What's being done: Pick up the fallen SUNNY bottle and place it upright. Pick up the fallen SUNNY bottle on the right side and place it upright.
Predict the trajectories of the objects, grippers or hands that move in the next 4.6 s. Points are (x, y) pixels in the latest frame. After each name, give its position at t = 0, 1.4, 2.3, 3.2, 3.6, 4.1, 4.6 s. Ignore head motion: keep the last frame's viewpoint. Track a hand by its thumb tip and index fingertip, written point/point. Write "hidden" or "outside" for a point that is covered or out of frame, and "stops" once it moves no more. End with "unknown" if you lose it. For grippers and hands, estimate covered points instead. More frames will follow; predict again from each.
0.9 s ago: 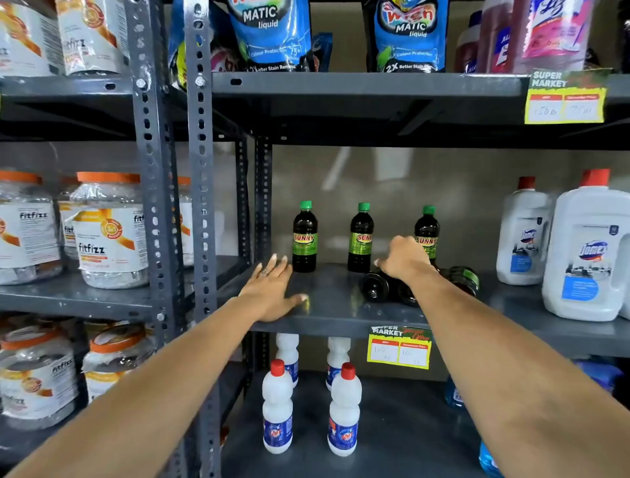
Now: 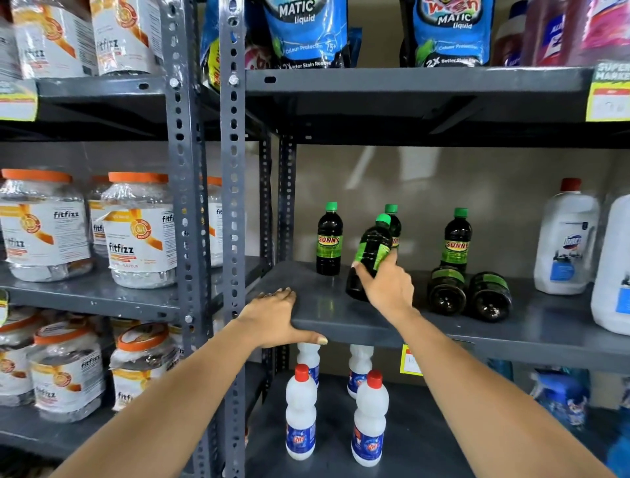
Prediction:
dark SUNNY bottle with green cap: (370, 258) (334, 253) (327, 254) stops
dark SUNNY bottle with green cap: (446, 290) (446, 290) (446, 290) (452, 292) (431, 272) (406, 258) (402, 258)
left hand: (324, 341)/(294, 291) (323, 339)/(292, 287) (324, 337)/(292, 288) (387, 345)/(348, 316) (390, 345)/(354, 316) stops
right hand: (358, 262)/(391, 257) (323, 281)/(340, 257) (320, 282)/(338, 261) (431, 269)/(464, 264) (421, 256)/(434, 260) (398, 276)/(410, 251) (392, 280)/(411, 252)

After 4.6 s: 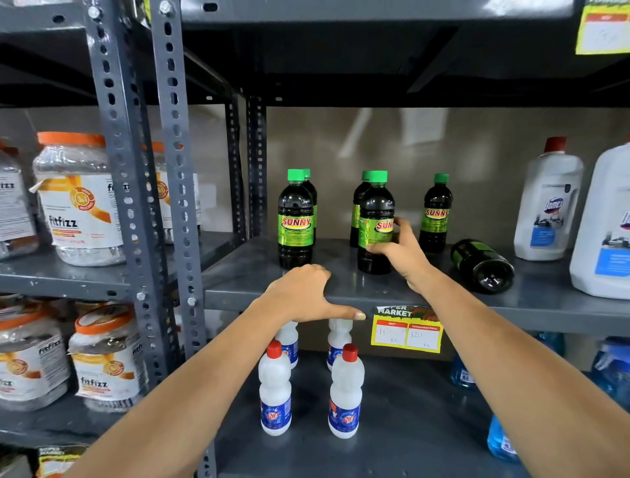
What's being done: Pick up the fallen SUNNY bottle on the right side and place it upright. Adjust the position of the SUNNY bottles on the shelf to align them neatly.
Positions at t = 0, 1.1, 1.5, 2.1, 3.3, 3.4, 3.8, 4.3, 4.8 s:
dark SUNNY bottle with green cap: (482, 265) (482, 265) (485, 239) (476, 228) (462, 227) (462, 227) (461, 227) (474, 235) (471, 234)
left hand: (363, 315)/(326, 287) (423, 334)/(396, 277) (432, 318)/(410, 271) (431, 318)/(410, 270) (434, 318)/(410, 272) (444, 294)/(413, 286) (393, 260)/(357, 243) (397, 270)/(376, 254) (390, 282)/(343, 246)
right hand: (367, 250)/(388, 220) (449, 227)/(493, 235) (462, 227)/(492, 240) (454, 243)/(479, 226) (441, 250)/(472, 234) (440, 251)/(471, 236) (441, 251)/(470, 237) (454, 260)/(485, 247) (477, 244)/(500, 234)

